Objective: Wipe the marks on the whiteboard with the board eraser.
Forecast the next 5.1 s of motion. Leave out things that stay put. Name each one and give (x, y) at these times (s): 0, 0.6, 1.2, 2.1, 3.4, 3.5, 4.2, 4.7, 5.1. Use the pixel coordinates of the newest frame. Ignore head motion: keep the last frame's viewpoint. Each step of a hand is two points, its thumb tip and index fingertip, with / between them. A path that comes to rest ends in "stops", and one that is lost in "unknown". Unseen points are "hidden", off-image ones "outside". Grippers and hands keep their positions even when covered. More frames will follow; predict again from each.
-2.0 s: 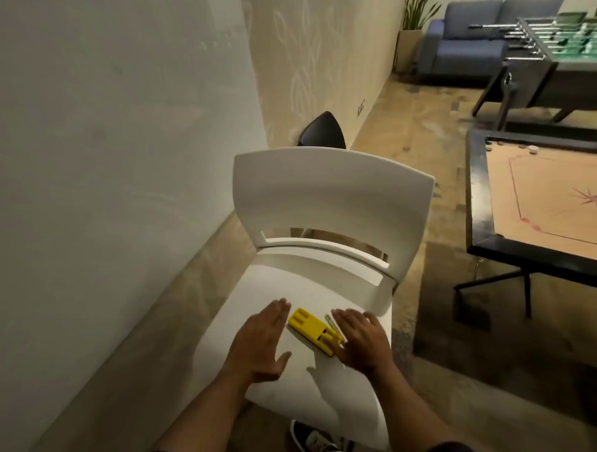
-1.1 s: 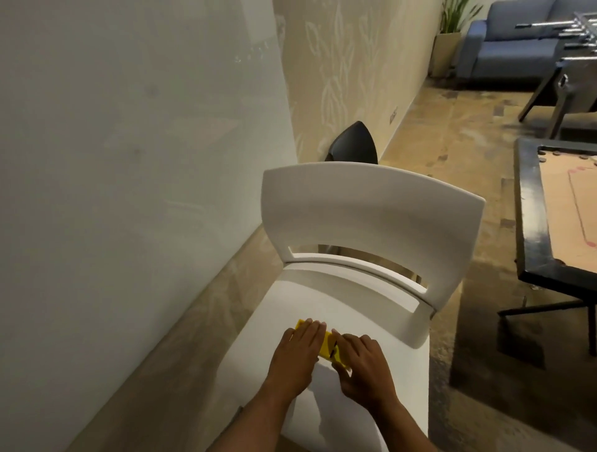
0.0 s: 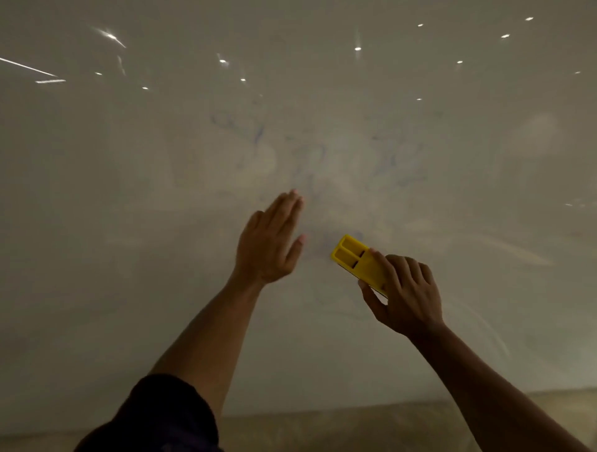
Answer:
yellow board eraser: (366, 265) (315, 180) (286, 142) (191, 203) (185, 257) (185, 245) (196, 157) (180, 166) (170, 139)
left hand: (299, 232)/(293, 198) (192, 196)/(166, 163) (160, 198)/(145, 162) (145, 201)/(132, 169) (135, 203)/(117, 174) stops
right hand: (366, 278)/(379, 249) (322, 194)/(333, 159) (298, 153)/(301, 116) (204, 207)/(193, 185) (203, 257)/(181, 249) (207, 233)/(188, 224) (215, 173)/(198, 149) (215, 152)/(185, 139) (208, 123)/(177, 102)

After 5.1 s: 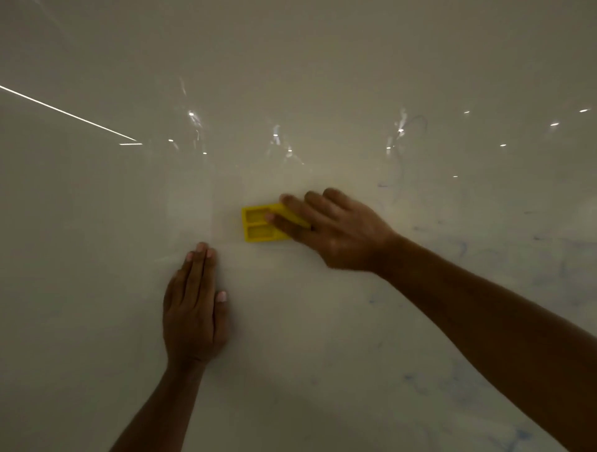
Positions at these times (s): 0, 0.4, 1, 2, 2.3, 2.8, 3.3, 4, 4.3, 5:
yellow board eraser: (278, 222) (255, 196) (292, 185) (388, 129) (404, 113) (404, 124) (390, 192) (397, 190) (387, 212) (364, 209)
right hand: (321, 205)/(293, 181) (299, 187)/(265, 161) (318, 206)/(302, 175) (382, 144)/(370, 108) (399, 127)/(395, 90) (404, 136)/(392, 109) (400, 198)/(373, 183) (399, 204)/(380, 179) (398, 215)/(367, 203) (385, 208)/(360, 186)

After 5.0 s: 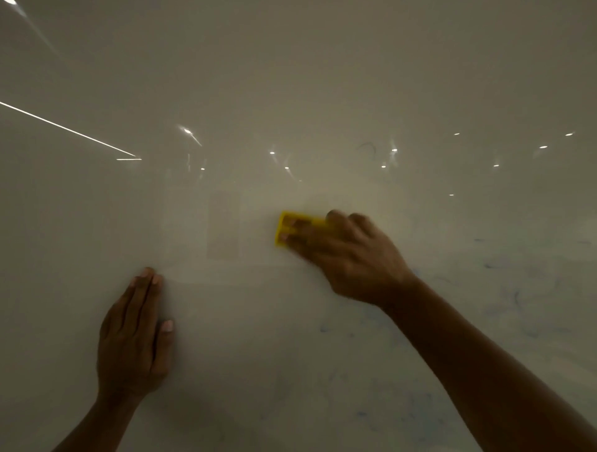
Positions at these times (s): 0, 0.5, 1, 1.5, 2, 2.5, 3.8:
yellow board eraser: (312, 234) (292, 225) (239, 304) (239, 330) (290, 310) (390, 261) (518, 309)
left hand: (162, 316)/(149, 280) (163, 318)/(151, 281) (156, 316)/(149, 280) (155, 317)/(150, 280) (166, 318)/(158, 278) (253, 278)/(242, 235) (343, 251)/(350, 205)
right hand: (335, 233)/(307, 211) (294, 248)/(272, 221) (248, 326)/(221, 300) (242, 349)/(215, 336) (320, 307)/(288, 288) (398, 287)/(379, 250) (524, 341)/(521, 298)

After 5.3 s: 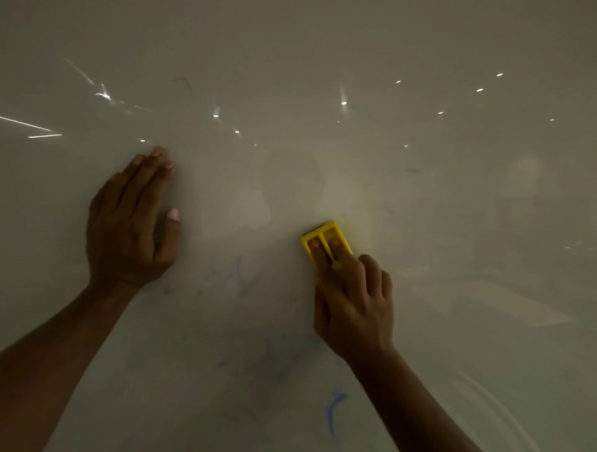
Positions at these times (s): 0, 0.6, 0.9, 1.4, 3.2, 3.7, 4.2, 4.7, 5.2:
yellow board eraser: (331, 253) (298, 287) (309, 292) (328, 265) (342, 298) (351, 286) (361, 272) (292, 265) (324, 234)
left hand: (166, 207)/(160, 164) (155, 213)/(149, 170) (155, 212)/(149, 171) (154, 210)/(148, 169) (136, 226)/(127, 181) unknown
right hand: (328, 280)/(325, 244) (308, 314)/(284, 281) (318, 325)/(294, 288) (321, 292)/(314, 258) (346, 324)/(328, 289) unknown

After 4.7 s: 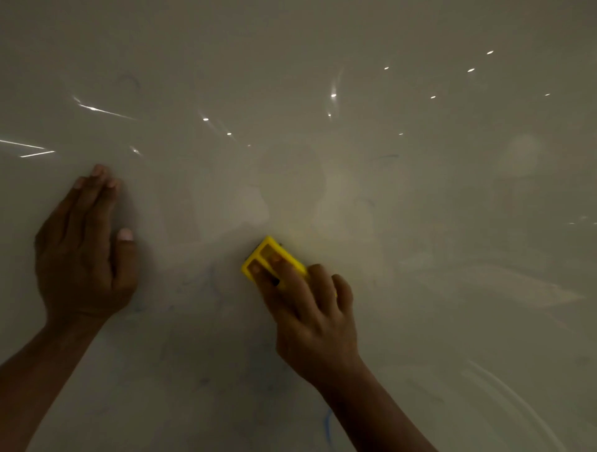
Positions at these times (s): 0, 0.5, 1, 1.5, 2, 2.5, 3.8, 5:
yellow board eraser: (278, 268) (310, 232) (197, 243) (237, 245) (171, 293) (284, 222) (233, 272) (183, 326)
left hand: (111, 232)/(99, 186) (142, 238)/(125, 193) (113, 269)/(106, 220) (65, 330)/(69, 279) (71, 330)/(74, 278) (84, 330)/(84, 281) (101, 308)/(93, 255) (63, 329)/(67, 281)
right hand: (294, 302)/(266, 270) (327, 260)/(296, 229) (221, 267)/(184, 236) (234, 280)/(224, 235) (159, 350)/(131, 305) (311, 252)/(269, 216) (247, 303)/(209, 272) (200, 358)/(162, 325)

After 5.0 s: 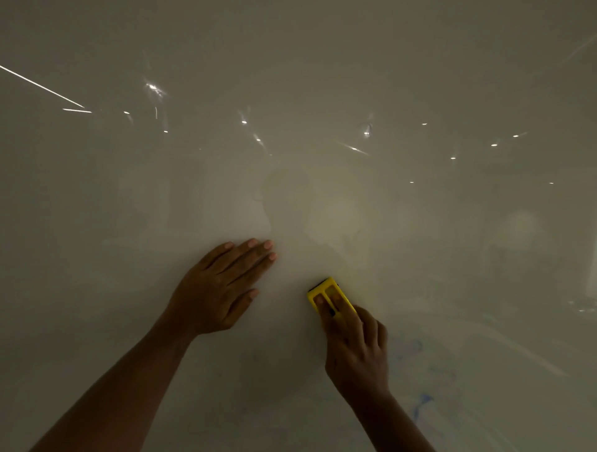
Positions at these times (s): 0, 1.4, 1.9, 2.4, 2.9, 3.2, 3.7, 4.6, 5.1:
yellow board eraser: (335, 304) (286, 317) (289, 318) (305, 322) (298, 316) (299, 290) (325, 271) (261, 369) (268, 338)
left hand: (250, 283)/(264, 248) (215, 294)/(225, 257) (214, 296)/(223, 258) (213, 296)/(223, 258) (211, 295)/(217, 258) (210, 298)/(212, 261) (208, 303)/(205, 265) (168, 351)/(160, 319) (168, 355)/(160, 321)
right hand: (339, 332)/(326, 299) (296, 340)/(271, 315) (302, 337)/(276, 314) (320, 325)/(293, 305) (306, 336)/(278, 314) (305, 318)/(280, 295) (334, 297)/(312, 268) (266, 378)/(242, 363) (275, 359)/(250, 342)

